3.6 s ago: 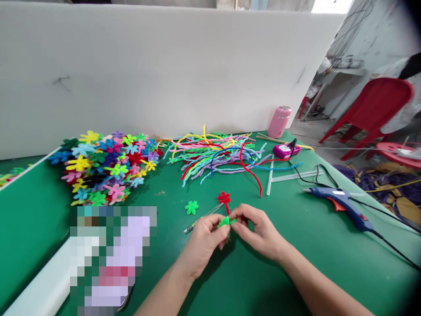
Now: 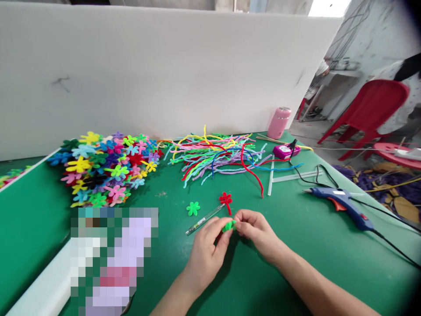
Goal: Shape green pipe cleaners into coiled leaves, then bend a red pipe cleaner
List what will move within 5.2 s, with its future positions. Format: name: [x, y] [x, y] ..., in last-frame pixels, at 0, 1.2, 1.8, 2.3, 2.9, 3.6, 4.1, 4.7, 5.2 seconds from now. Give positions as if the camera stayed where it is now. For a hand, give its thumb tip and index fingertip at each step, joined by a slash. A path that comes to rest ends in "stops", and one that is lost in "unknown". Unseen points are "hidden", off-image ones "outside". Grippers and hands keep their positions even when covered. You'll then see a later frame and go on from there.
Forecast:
green pipe cleaner flower: [229, 226] [225, 224] [224, 226] [225, 227] [228, 233] [228, 233] [233, 235] [227, 235] [227, 232]
left hand: [231, 232]/[238, 222] [229, 227]/[230, 230] [230, 227]/[228, 234] [231, 226]/[230, 230] [233, 230]/[230, 238] [232, 237]/[231, 244] [228, 236]/[233, 239] [232, 234]/[229, 238] [228, 236]/[229, 244]
right hand: [233, 222]/[238, 229] [233, 217]/[235, 226] [231, 224]/[229, 227] [231, 223]/[232, 228] [235, 232]/[233, 235] [236, 233]/[236, 239] [234, 229]/[237, 236] [234, 233]/[234, 239] [229, 228]/[237, 237]

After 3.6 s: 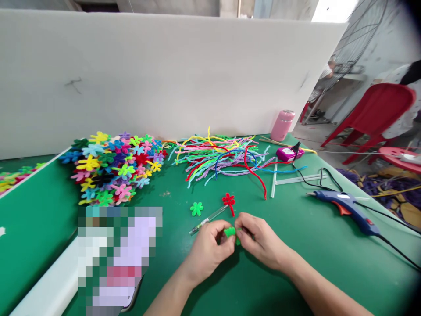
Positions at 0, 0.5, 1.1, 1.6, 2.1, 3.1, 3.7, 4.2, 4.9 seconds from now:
green pipe cleaner flower: [232, 233] [237, 235] [231, 235] [231, 232] [230, 230] [230, 224] [236, 231] stops
left hand: [236, 237]/[235, 244] [232, 236]/[237, 240] [237, 234]/[233, 238] [232, 236]/[233, 244] [237, 230]/[230, 236] [230, 226]/[233, 223] [234, 233]/[243, 227] [233, 233]/[237, 232] [236, 234]/[242, 229]
right hand: [240, 233]/[240, 239] [238, 229]/[241, 237] [238, 233]/[238, 239] [233, 228]/[241, 237] [235, 224]/[239, 233] [238, 223]/[238, 222] [239, 223]/[244, 233] [239, 230]/[240, 236] [238, 223]/[243, 232]

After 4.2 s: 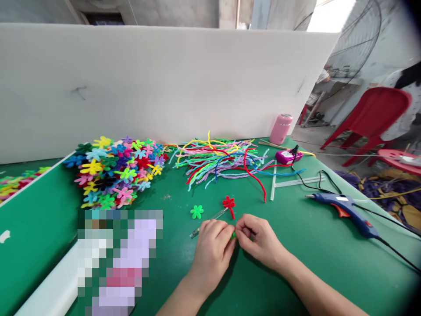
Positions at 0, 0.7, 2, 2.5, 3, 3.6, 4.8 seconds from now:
green pipe cleaner flower: [234, 234] [234, 234] [234, 232] [230, 227] [229, 227] [226, 223] [230, 228]
left hand: [233, 236]/[237, 235] [236, 236]/[241, 231] [235, 236]/[238, 234] [233, 228]/[234, 236] [233, 226]/[233, 231] [230, 224]/[230, 229] [238, 229]/[236, 234]
right hand: [239, 233]/[240, 239] [237, 226]/[243, 235] [238, 225]/[243, 232] [238, 220]/[240, 228] [235, 222]/[240, 234] [228, 230]/[235, 238] [234, 225]/[232, 227]

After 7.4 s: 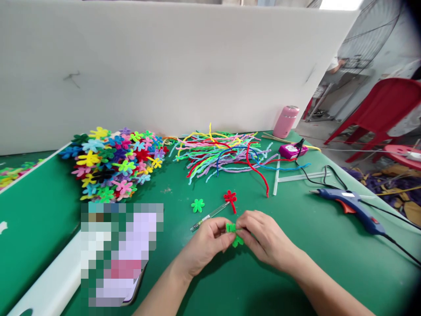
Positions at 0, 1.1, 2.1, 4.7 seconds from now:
green pipe cleaner flower: [234, 233] [234, 229] [235, 229] [230, 220]
left hand: [240, 235]/[235, 240] [238, 231]/[235, 238] [237, 231]/[234, 235] [233, 225]/[233, 226]
right hand: [238, 231]/[237, 236] [240, 225]/[238, 229] [238, 214]/[244, 229] unknown

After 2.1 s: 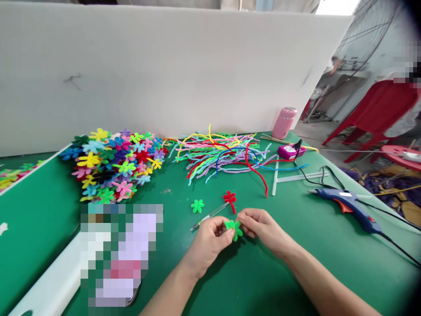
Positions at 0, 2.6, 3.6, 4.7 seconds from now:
green pipe cleaner flower: [234, 229] [230, 219] [227, 214] [228, 214]
left hand: [237, 230]/[233, 234] [233, 224]/[233, 226] [229, 217]/[231, 214] [230, 219]/[233, 212]

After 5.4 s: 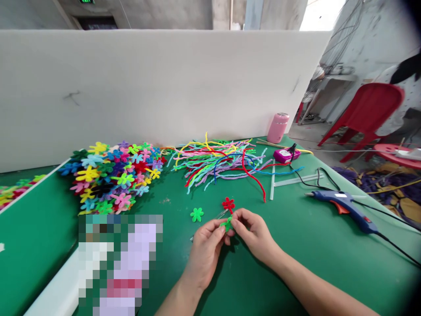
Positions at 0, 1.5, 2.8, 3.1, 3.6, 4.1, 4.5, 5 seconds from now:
green pipe cleaner flower: [228, 224] [226, 227] [224, 227] [225, 227] [226, 231] [226, 232] stops
left hand: [228, 226]/[232, 223] [227, 224]/[229, 231] [231, 231]/[227, 232] [231, 233]/[229, 234] [234, 235]/[228, 240] [229, 226]/[227, 232] [229, 226]/[229, 235] [233, 235]/[230, 240]
right hand: [231, 221]/[233, 228] [230, 220]/[235, 232] [229, 227]/[226, 225] [229, 227]/[229, 229] [230, 226]/[230, 232] [231, 224]/[229, 231] [232, 230]/[228, 232] [232, 233]/[229, 234]

